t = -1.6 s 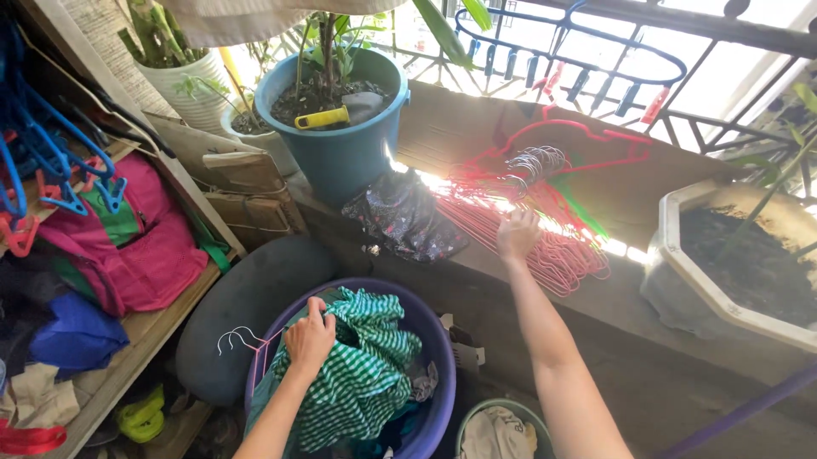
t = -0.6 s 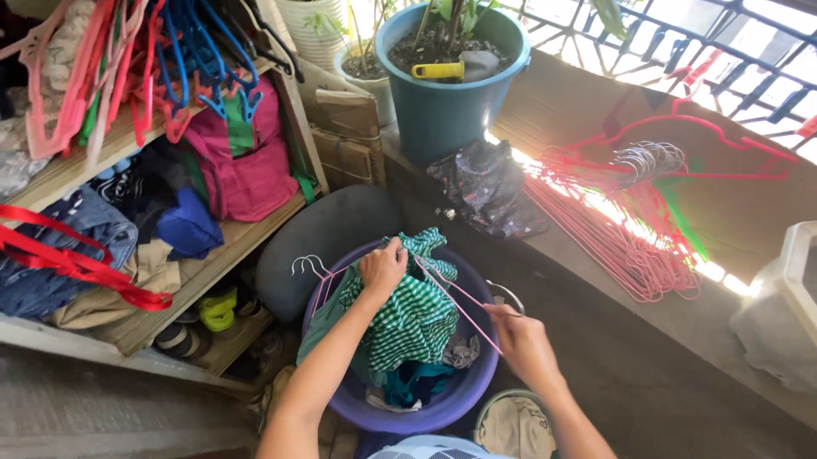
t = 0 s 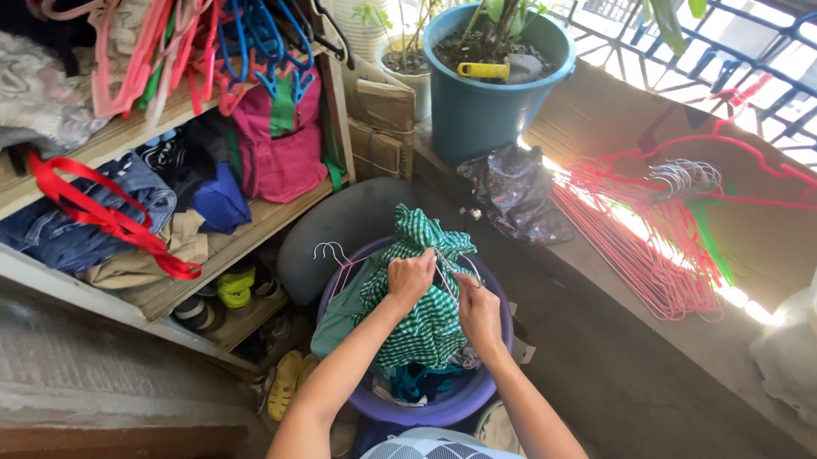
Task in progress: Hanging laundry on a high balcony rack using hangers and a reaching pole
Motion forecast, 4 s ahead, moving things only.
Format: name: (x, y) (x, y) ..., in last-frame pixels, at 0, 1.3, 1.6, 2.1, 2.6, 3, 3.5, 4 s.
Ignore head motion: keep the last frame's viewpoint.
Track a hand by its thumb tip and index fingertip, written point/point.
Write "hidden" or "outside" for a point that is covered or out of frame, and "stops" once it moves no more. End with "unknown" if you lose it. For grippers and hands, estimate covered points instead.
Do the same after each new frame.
green and white checked blouse: (419, 306) (383, 331) (388, 329) (415, 296) (422, 258) (449, 287) (435, 302) (425, 326)
pink wire hanger: (453, 280) (392, 272) (395, 268) (412, 219) (430, 204) (470, 224) (406, 259) (432, 265)
left hand: (435, 259)/(429, 258) (378, 301)/(382, 282) (386, 299)/(387, 276) (343, 253)/(331, 243) (337, 232)/(337, 230) (346, 242)/(351, 239) (393, 313)/(384, 312) (355, 272)/(355, 262)
right hand: (463, 284)/(452, 273) (397, 188)/(394, 178) (391, 192)/(389, 180) (409, 184)/(399, 183) (443, 161)/(432, 164) (478, 209)/(475, 192) (371, 248)/(387, 237) (418, 253)/(413, 239)

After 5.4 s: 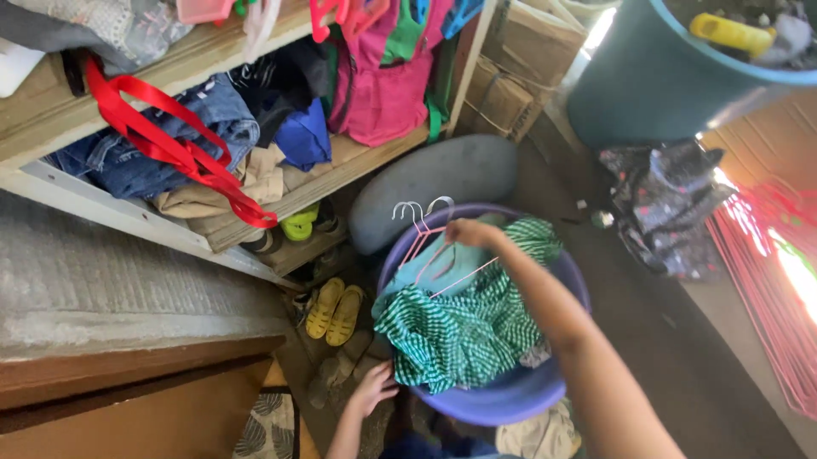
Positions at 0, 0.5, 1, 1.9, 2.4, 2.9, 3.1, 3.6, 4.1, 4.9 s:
green and white checked blouse: (466, 325) (464, 324) (520, 374) (601, 241) (574, 257) (592, 256) (610, 268) (608, 276) (567, 352) (592, 405)
pink wire hanger: (453, 264) (444, 269) (548, 356) (717, 305) (667, 283) (681, 284) (686, 283) (639, 259) (542, 284) (579, 289)
bunch of teal and tan shirts on hangers: (434, 270) (443, 278) (510, 331) (686, 304) (632, 278) (654, 279) (655, 280) (613, 254) (532, 287) (560, 295)
pink garment: hidden hidden hidden (481, 307) (481, 307) (488, 305) (492, 304) (504, 300) (472, 278) (497, 268)
small cream cloth: hidden hidden hidden (448, 340) (487, 339) (483, 342) (492, 349) (448, 349) stops
left hand: (395, 362)/(398, 355) (360, 368)/(370, 365) (379, 332)/(392, 327) (453, 327)/(427, 316) (471, 327)/(467, 326) (498, 303)/(494, 310) (511, 317)/(501, 313) (490, 276)/(492, 277) (426, 262)/(433, 269) (432, 205)/(440, 204)
right hand: (458, 237)/(444, 240) (433, 258)/(439, 232) (551, 359)/(542, 350) (794, 348)/(787, 341) (705, 303)/(704, 297) (719, 307)/(721, 302) (717, 299)/(718, 297) (644, 256)/(641, 268) (547, 258)/(544, 265) (491, 325)/(507, 294)

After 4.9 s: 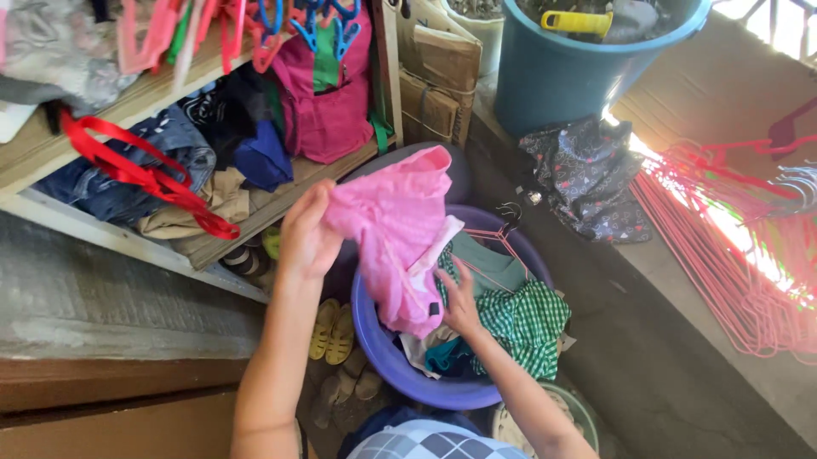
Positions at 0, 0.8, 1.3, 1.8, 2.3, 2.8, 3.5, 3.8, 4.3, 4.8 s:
pink garment: (398, 236) (445, 253) (458, 254) (479, 271) (512, 290) (529, 289) (490, 282) (497, 301) (507, 298) (517, 288)
left hand: (323, 186)/(332, 186) (422, 259)/(403, 250) (385, 232)/(393, 222) (386, 202)/(383, 187) (458, 241)/(456, 226) (465, 229)/(464, 223) (464, 220)/(477, 226) (478, 257)/(498, 243) (503, 247)/(512, 236) (525, 240)/(551, 225)
right hand: (427, 296)/(435, 268) (459, 197)/(459, 193) (501, 212)/(490, 203) (555, 226)/(533, 225) (561, 275)/(552, 280) (604, 286)/(596, 291) (586, 318)/(584, 277) (705, 245)/(710, 240) (714, 216)/(706, 217) (791, 254)/(785, 256)

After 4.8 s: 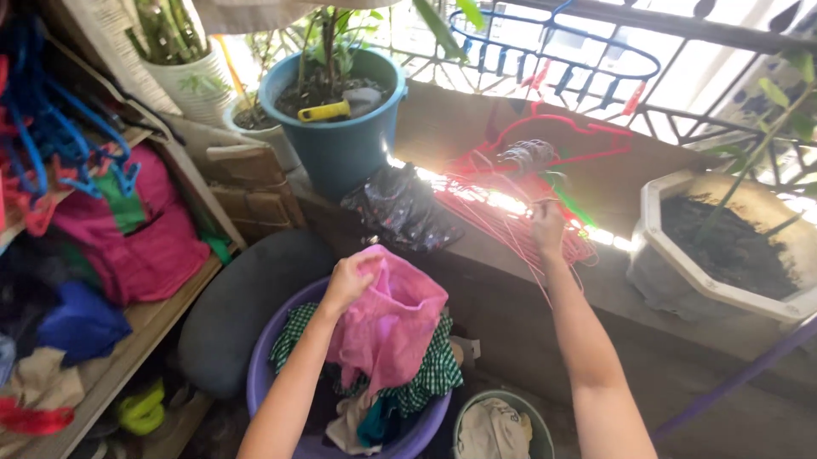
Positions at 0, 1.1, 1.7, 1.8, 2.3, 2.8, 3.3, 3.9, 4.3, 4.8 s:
pink garment: (387, 319) (394, 318) (392, 318) (392, 318) (398, 318) (325, 307) (336, 326) (373, 313) (349, 324) (369, 324)
pink wire hanger: (523, 229) (497, 225) (511, 220) (517, 223) (448, 198) (362, 273) (318, 303) (356, 286) (359, 299) (361, 295)
pink wire hanger: hidden (493, 262) (512, 268) (516, 275) (513, 265) stops
left hand: (371, 276)/(383, 255) (384, 281)/(397, 263) (380, 280)/(395, 262) (379, 280)/(394, 264) (376, 280)/(397, 269) (253, 267)/(274, 256) (230, 320)/(242, 281) (250, 290)/(269, 277) (248, 324)/(278, 305) (290, 377)/(314, 364)
right hand: (537, 204)/(536, 206) (497, 225)/(501, 228) (526, 220)/(531, 225) (534, 219)/(540, 227) (495, 212)/(500, 220) (424, 265)/(418, 272) (345, 287)/(367, 285) (362, 285)/(371, 281) (368, 279)/(370, 279) (358, 273)/(369, 276)

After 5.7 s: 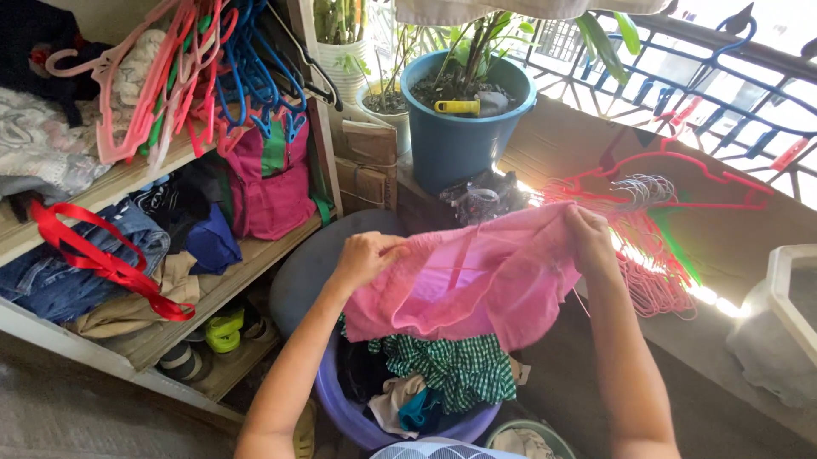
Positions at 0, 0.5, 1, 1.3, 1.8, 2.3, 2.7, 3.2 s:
pink garment: (462, 278) (429, 290) (395, 301) (390, 294) (417, 273) (429, 275) (419, 276) (393, 385)
pink wire hanger: (466, 249) (416, 259) (389, 271) (381, 266) (407, 240) (431, 247) (419, 248) (395, 400)
pink wire hanger: (609, 290) (609, 290) (594, 280) (609, 279) (598, 253) stops
left hand: (408, 245)/(409, 241) (374, 258)/(358, 262) (340, 276)/(325, 279) (331, 272)/(315, 276) (358, 247)/(338, 254) (378, 242)/(359, 246) (369, 246)/(366, 241) (351, 406)/(336, 393)
right hand: (569, 207)/(557, 220) (582, 259)/(592, 252) (626, 319)/(625, 326) (655, 323)/(652, 332) (614, 271)/(619, 274) (506, 251)/(503, 229) (498, 249)/(496, 241) (457, 444)/(448, 440)

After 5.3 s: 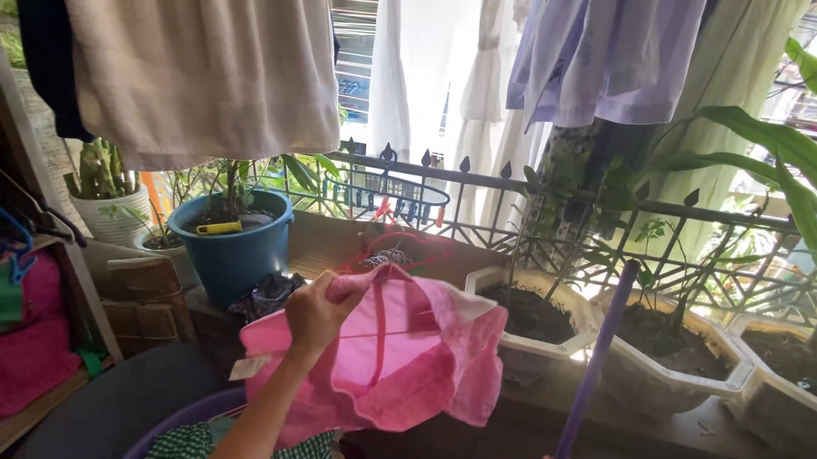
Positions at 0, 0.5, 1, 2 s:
pink garment: (389, 351) (464, 323) (539, 343) (615, 415)
pink wire hanger: (380, 306) (456, 270) (527, 285) (600, 324)
purple reaching pole: hidden hidden (518, 375) (558, 425)
left hand: (363, 295)/(335, 296) (441, 248)/(413, 252) (507, 259)/(474, 265) (563, 301)/(554, 250)

